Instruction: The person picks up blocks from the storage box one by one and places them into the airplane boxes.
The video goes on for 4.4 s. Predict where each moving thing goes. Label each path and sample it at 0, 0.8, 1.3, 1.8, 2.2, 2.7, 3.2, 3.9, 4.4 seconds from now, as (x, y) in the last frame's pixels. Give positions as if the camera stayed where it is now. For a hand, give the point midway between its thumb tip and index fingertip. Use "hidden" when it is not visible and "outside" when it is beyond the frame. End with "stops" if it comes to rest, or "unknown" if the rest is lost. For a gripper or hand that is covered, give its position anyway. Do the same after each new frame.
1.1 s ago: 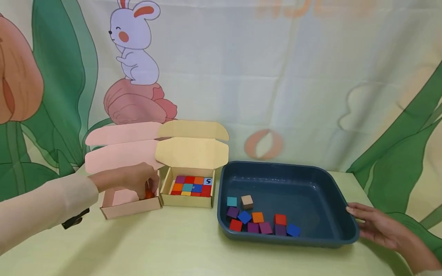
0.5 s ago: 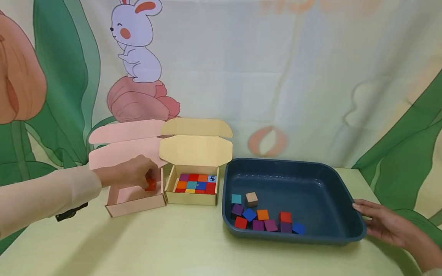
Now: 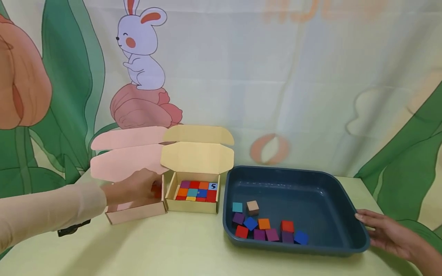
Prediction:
blue wooden cube: (301, 238) (301, 238) (301, 238) (301, 238) (307, 235) (307, 228) (300, 210) (184, 173) (148, 180)

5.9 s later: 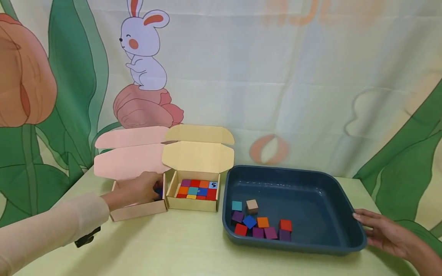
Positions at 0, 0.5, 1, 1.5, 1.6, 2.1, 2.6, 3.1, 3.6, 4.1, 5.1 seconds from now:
red wooden cube: (285, 225) (285, 225) (285, 225) (285, 225) (284, 226) (289, 226) (288, 207) (249, 186) (177, 175) (152, 176) (154, 195)
left hand: (165, 187) (165, 178) (247, 190) (280, 221) (279, 221) (280, 218) (278, 200) (243, 181) (179, 172) (158, 173) (160, 185)

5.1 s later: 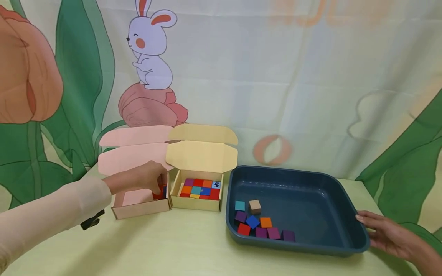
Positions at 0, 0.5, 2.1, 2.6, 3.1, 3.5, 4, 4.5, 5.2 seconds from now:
natural wood cube: (255, 206) (255, 206) (255, 206) (255, 206) (256, 206) (256, 206) (256, 204) (240, 168) (145, 177)

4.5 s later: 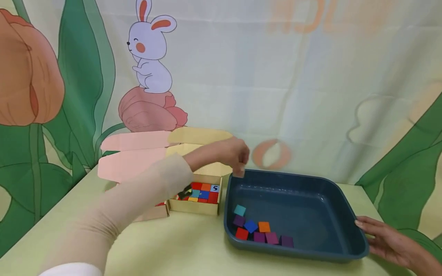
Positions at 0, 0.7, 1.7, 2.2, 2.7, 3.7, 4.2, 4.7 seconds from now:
natural wood cube: (238, 171) (144, 180) (152, 193) stops
left hand: (235, 167) (153, 176) (160, 184) (161, 186) (167, 178) (282, 232) (278, 231) (278, 231)

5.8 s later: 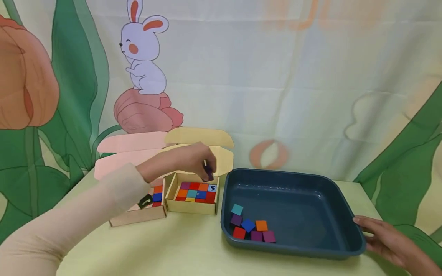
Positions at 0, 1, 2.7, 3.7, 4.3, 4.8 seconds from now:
dark purple wooden cube: (209, 173) (135, 189) (140, 195) stops
magenta wooden cube: (269, 237) (269, 237) (269, 237) (273, 236) (281, 237) (286, 227)
left hand: (208, 174) (140, 186) (155, 184) (257, 226) (264, 226) (272, 218)

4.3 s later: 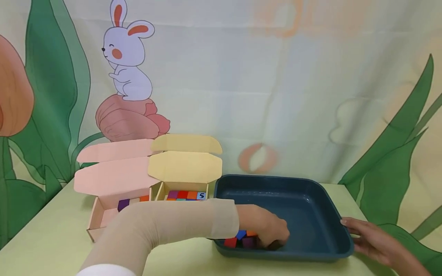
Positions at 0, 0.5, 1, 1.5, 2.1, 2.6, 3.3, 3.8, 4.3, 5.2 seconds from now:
magenta wooden cube: (272, 243) (277, 233) (238, 195) (162, 172) (107, 204) (109, 208) stops
left hand: (255, 233) (263, 224) (233, 195) (169, 173) (119, 198) (119, 202) (126, 202) (131, 197) (169, 185) (247, 223)

